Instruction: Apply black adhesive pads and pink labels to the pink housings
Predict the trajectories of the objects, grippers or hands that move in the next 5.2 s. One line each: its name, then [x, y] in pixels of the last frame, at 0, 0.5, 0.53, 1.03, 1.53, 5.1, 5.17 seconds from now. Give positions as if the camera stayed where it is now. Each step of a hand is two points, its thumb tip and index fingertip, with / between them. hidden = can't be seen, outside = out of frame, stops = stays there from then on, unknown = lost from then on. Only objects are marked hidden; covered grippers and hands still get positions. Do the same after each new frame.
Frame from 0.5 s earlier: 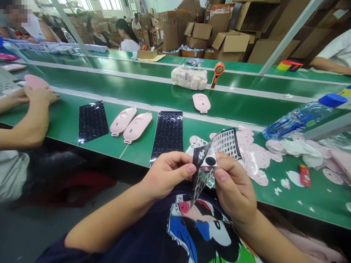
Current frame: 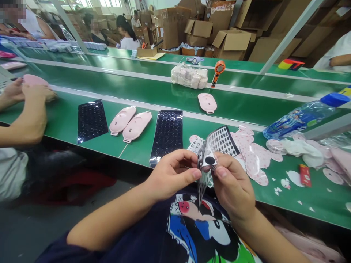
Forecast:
glossy black adhesive pad sheet: [205, 158] [222, 151] [222, 151] [221, 158] [261, 151] hidden [172, 132]
glossy black adhesive pad sheet: [167, 136] [167, 136] [167, 136] [167, 136] [167, 136] [156, 138] [155, 140]
white perforated film sheet: [219, 146] [213, 149] [213, 151] [205, 162] [205, 162] hidden hidden
left hand: [202, 173]/[199, 164] [218, 186]/[225, 160] [219, 185]/[225, 160] [202, 157]/[214, 137] [231, 133]/[227, 125] [156, 135]/[150, 136] [157, 136]/[151, 136]
right hand: [219, 167]/[217, 176] [228, 162]/[239, 166] [228, 161]/[239, 166] [234, 155]/[245, 156] [332, 136]/[285, 126] unknown

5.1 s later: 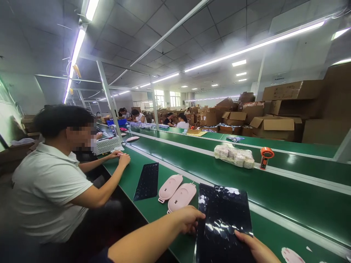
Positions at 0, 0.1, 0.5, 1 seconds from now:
glossy black adhesive pad sheet: hidden [230, 223] [237, 227] hidden
glossy black adhesive pad sheet: [205, 219] [204, 221] [209, 217] [170, 180]
left hand: [207, 217]/[201, 215] [209, 219]/[201, 215] [206, 213]/[206, 202] [162, 185]/[160, 174]

